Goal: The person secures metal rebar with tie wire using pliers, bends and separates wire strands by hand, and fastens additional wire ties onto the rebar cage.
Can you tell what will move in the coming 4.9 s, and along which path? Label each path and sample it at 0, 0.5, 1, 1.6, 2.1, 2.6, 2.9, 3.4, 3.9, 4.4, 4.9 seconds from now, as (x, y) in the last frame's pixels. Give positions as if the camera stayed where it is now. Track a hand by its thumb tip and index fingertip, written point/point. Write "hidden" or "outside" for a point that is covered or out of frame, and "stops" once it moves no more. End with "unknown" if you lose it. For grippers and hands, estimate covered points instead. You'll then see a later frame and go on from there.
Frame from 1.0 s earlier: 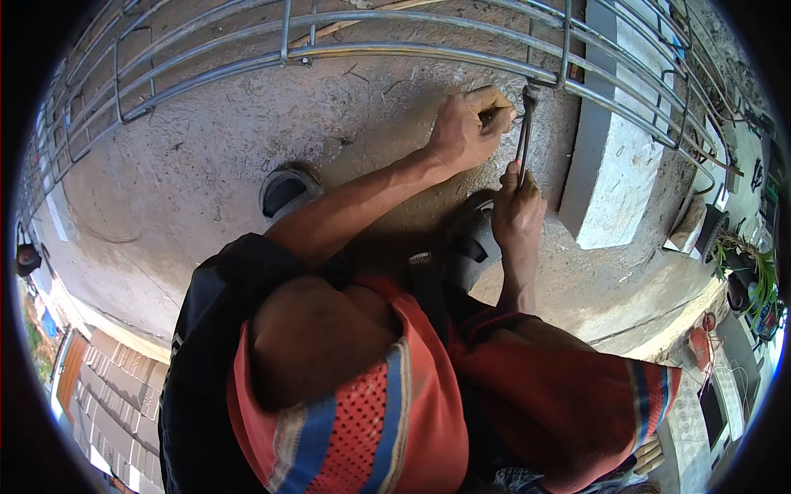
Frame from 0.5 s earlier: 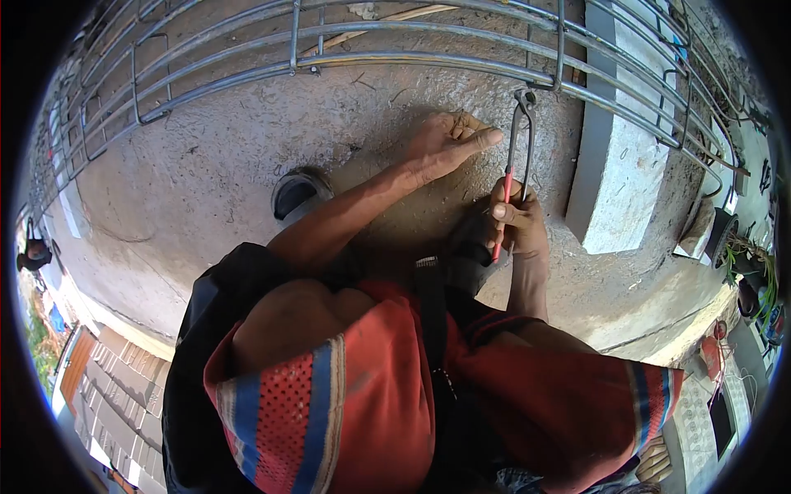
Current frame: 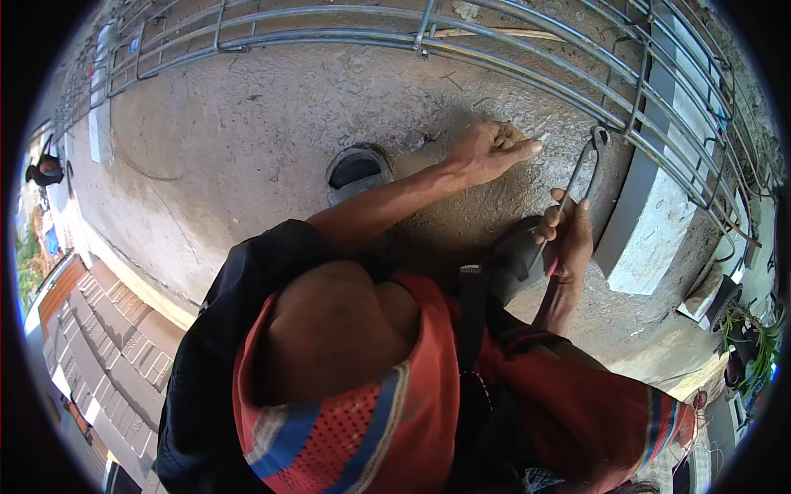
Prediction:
red-handled steel pincer pliers: (577, 190) (584, 191) (568, 194) (580, 187) (579, 189) (577, 191) (587, 193) (572, 207) (582, 191) (575, 190) (571, 188)
short strands of tie wire: (510, 141) (410, 143) (377, 182) (376, 175) (377, 171) (376, 170) (373, 167) (448, 161) (458, 173) (454, 173) (448, 176)
left hand: (536, 150)/(501, 159) (437, 144)/(430, 150) (391, 181)/(382, 167) (393, 172)/(386, 165) (396, 167)/(388, 160) (394, 166)/(386, 159) (393, 165)/(384, 159) (472, 167)/(472, 161) (484, 181)/(481, 174) (475, 182)/(471, 175) (470, 185)/(465, 179)
right hand: (588, 203)/(553, 191) (574, 207)/(572, 190) (573, 209)/(555, 185) (591, 209)/(571, 201) (582, 181)/(556, 194) (584, 195)/(563, 182) (587, 185)/(591, 196) (577, 204)/(563, 181) (583, 189)/(580, 178) (577, 183)/(562, 176) (578, 177)/(555, 198)

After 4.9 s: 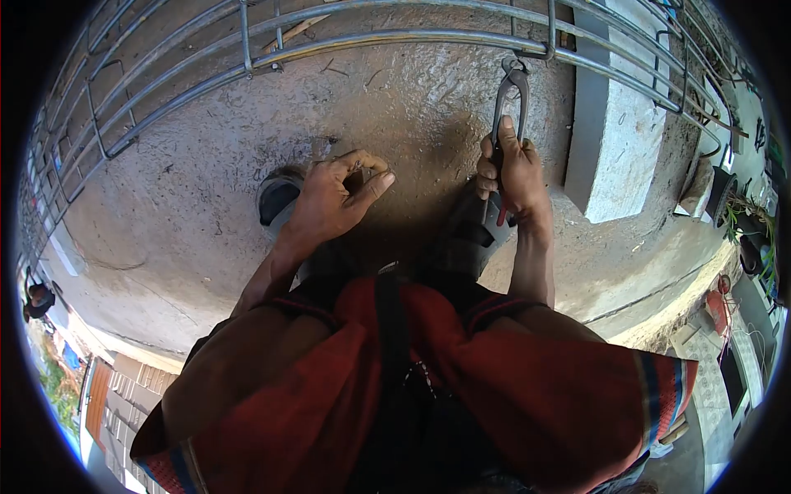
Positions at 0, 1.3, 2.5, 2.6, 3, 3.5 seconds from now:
red-handled steel pincer pliers: (504, 138) (508, 146) (490, 165) (469, 174) (469, 201) (543, 150)
short strands of tie wire: (357, 179) (347, 172) (389, 165) (411, 165) (419, 178) (489, 78)
left hand: (383, 181)/(378, 174) (375, 171)/(372, 163) (423, 168)/(423, 155) (438, 171)/(442, 156) (448, 187)/(459, 164) (521, 76)/(523, 77)
right hand: (509, 123)/(488, 156) (530, 157)/(498, 129) (481, 175)/(451, 159) (460, 192)/(445, 157) (448, 204)/(441, 188) (543, 151)/(536, 132)

